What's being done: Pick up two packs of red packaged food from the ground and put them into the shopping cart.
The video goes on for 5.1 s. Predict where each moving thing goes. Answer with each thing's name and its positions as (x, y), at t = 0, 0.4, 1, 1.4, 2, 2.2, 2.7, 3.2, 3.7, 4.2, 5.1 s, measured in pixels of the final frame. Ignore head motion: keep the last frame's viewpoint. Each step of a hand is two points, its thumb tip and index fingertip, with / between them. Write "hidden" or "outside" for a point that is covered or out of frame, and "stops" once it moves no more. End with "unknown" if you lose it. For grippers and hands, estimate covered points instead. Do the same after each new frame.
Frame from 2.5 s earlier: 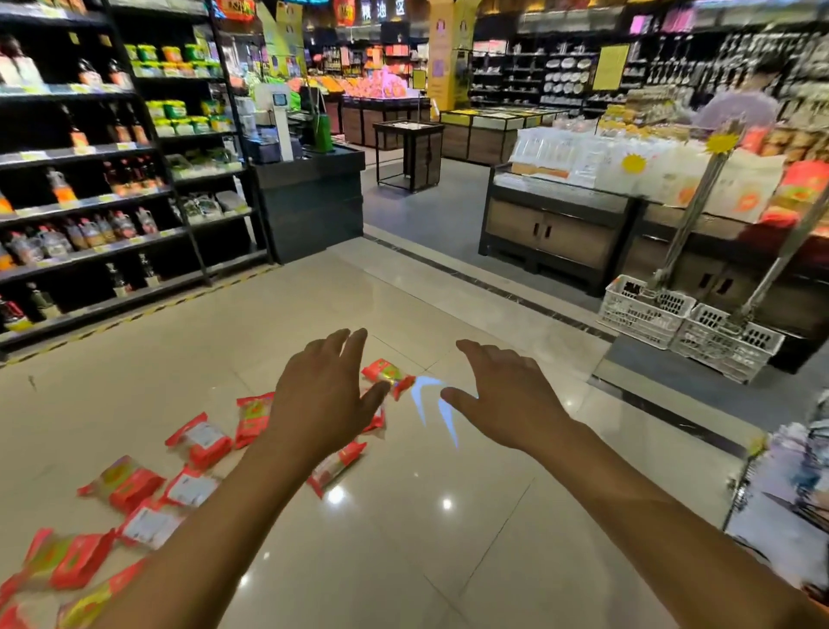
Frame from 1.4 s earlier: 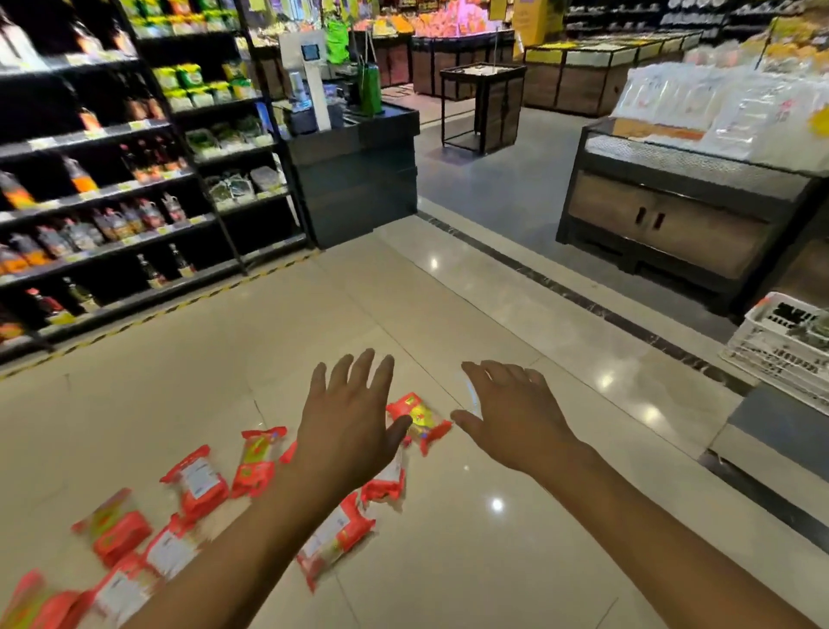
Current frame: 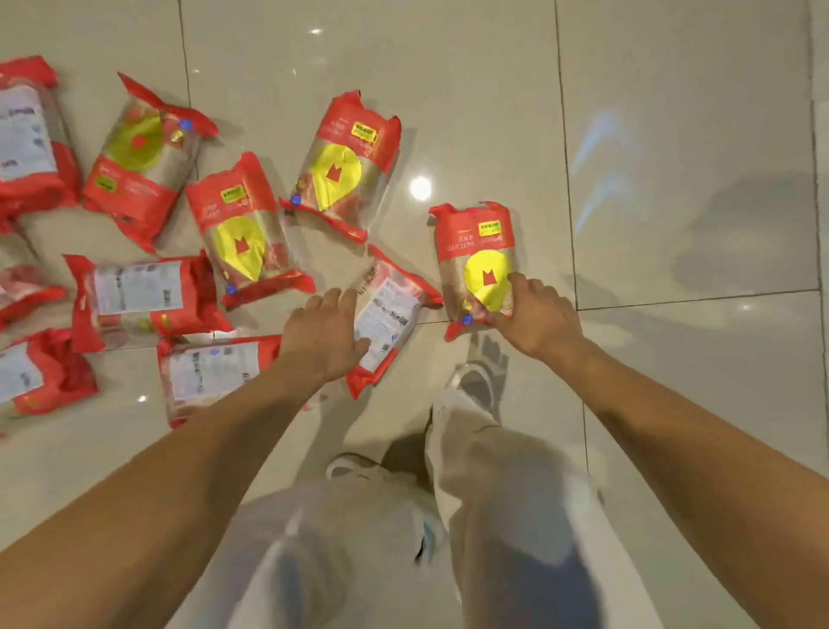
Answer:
red pack with white label: (387, 320) (381, 322) (322, 288) hidden hidden hidden hidden hidden hidden hidden hidden
red pack with gold emblem: (475, 266) (478, 268) (451, 222) hidden hidden hidden hidden hidden hidden hidden hidden
left hand: (370, 339)/(349, 291) (379, 323)/(347, 292) (327, 294)/(291, 280) unknown
right hand: (483, 306)/(512, 287) (468, 266)/(503, 249) (440, 234)/(490, 191) unknown

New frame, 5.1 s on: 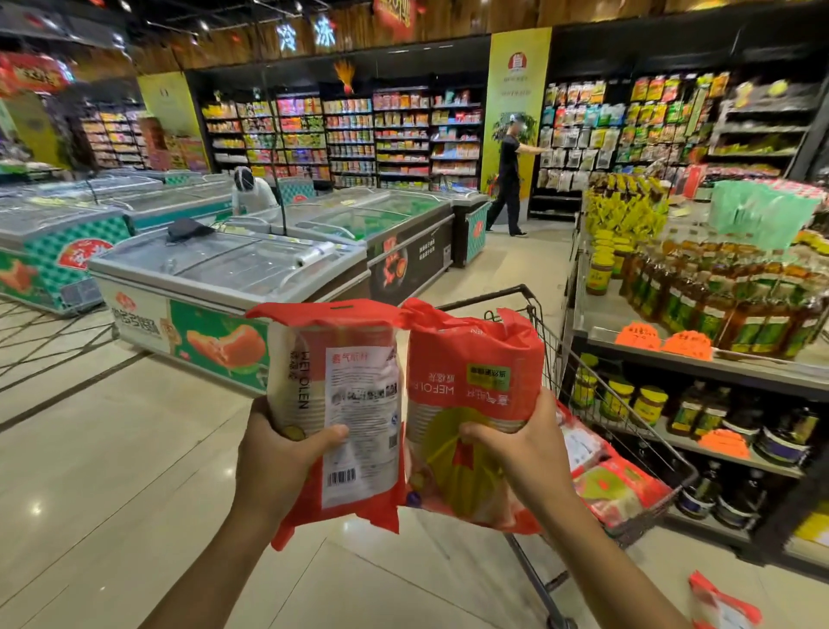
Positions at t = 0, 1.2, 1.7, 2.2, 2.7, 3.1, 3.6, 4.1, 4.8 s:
red pack with white label: (337, 415) (479, 284) (514, 326) (528, 389) (532, 396) (535, 372) (535, 372) hidden hidden
red pack with gold emblem: (471, 415) (532, 307) (571, 355) (566, 418) (566, 417) (562, 405) (562, 405) hidden hidden
left hand: (347, 435)/(306, 402) (481, 294)/(469, 280) (514, 329)/(512, 326) (531, 384)/(524, 384) (530, 390)/(527, 386) (550, 326)/(550, 326) (605, 274)/(617, 257) (709, 419)/(781, 427) (637, 473)/(717, 512)
right hand: (454, 426)/(505, 385) (531, 321)/(561, 318) (568, 360)/(600, 374) (564, 418)/(590, 431) (568, 418)/(592, 430) (565, 333)/(581, 336) (612, 277)/(651, 269) (713, 428)/(811, 493) (606, 502)/(658, 560)

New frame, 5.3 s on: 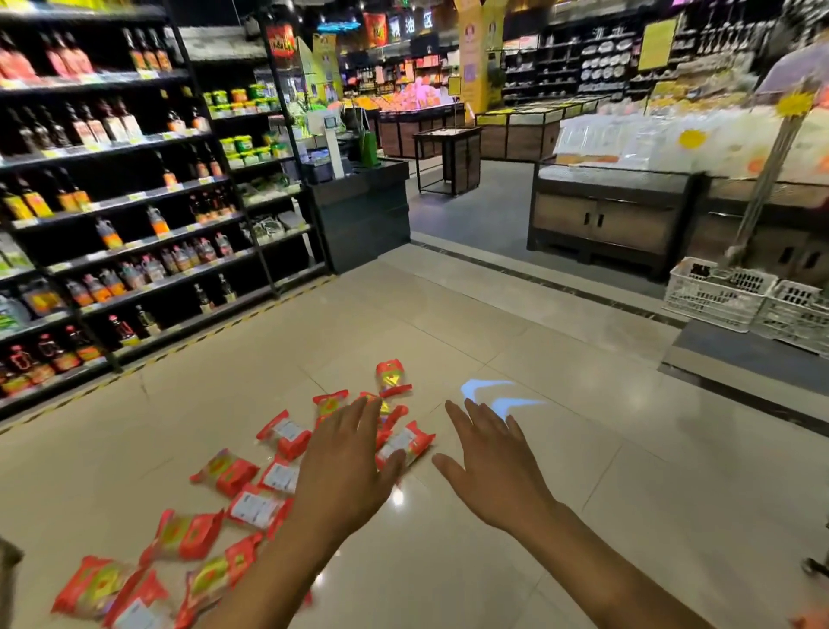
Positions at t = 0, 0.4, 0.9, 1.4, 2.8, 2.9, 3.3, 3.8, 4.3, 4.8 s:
red pack with gold emblem: (386, 412) (386, 412) (386, 412) (386, 412) (386, 412) (386, 412) (386, 412) (378, 412) (381, 408) (330, 307)
red pack with gold emblem: (391, 377) (391, 377) (391, 377) (391, 377) (391, 377) (391, 377) (391, 377) (392, 379) (391, 372) (346, 284)
left hand: (406, 448)/(379, 396) (460, 338)/(433, 313) (456, 280)/(435, 263) (441, 242)/(423, 233) (367, 290)/(351, 293) (365, 303)/(350, 306) (374, 363)/(361, 370) (378, 400)/(365, 413) (381, 397)/(375, 403) (340, 297)/(322, 308)
right hand: (435, 446)/(450, 394) (495, 328)/(501, 297) (482, 276)/(483, 255) (461, 232)/(460, 218) (376, 276)/(369, 273) (374, 291)/(369, 288) (383, 346)/(389, 346) (388, 377)/(401, 375) (391, 373)/(395, 369) (352, 287)/(346, 279)

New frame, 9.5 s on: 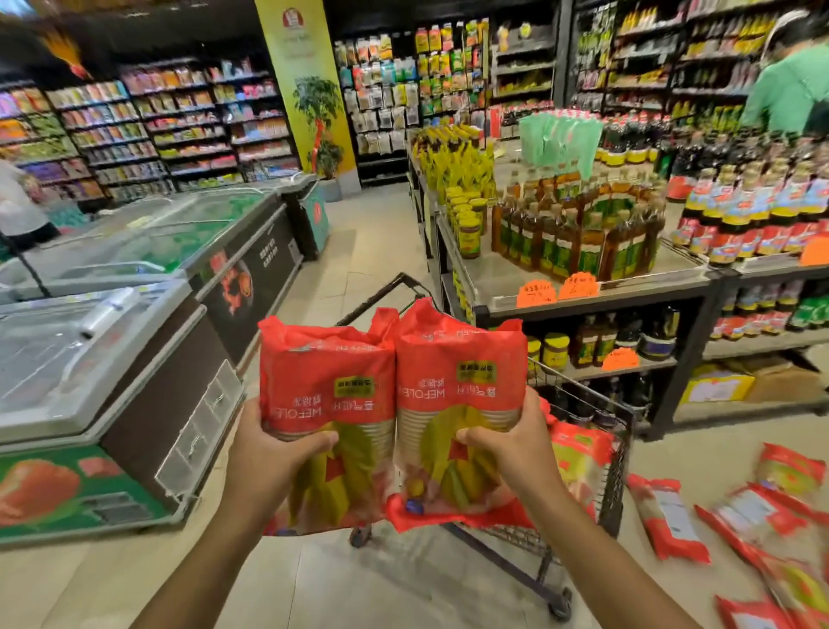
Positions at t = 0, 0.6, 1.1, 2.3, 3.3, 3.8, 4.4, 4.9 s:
red pack with gold emblem: (328, 425) (444, 342) (450, 371) (435, 310) hidden hidden hidden hidden
red pack with gold emblem: (459, 415) (523, 349) (551, 395) (554, 434) (554, 434) (554, 434) hidden hidden
left hand: (346, 440)/(295, 392) (447, 347)/(427, 321) (453, 354)/(440, 347) (465, 261)/(463, 241) (660, 405)/(728, 377) outside unknown
right hand: (456, 435)/(492, 386) (519, 362)/(556, 345) (542, 398)/(579, 398) (480, 260)/(500, 244) (719, 469)/outside unknown

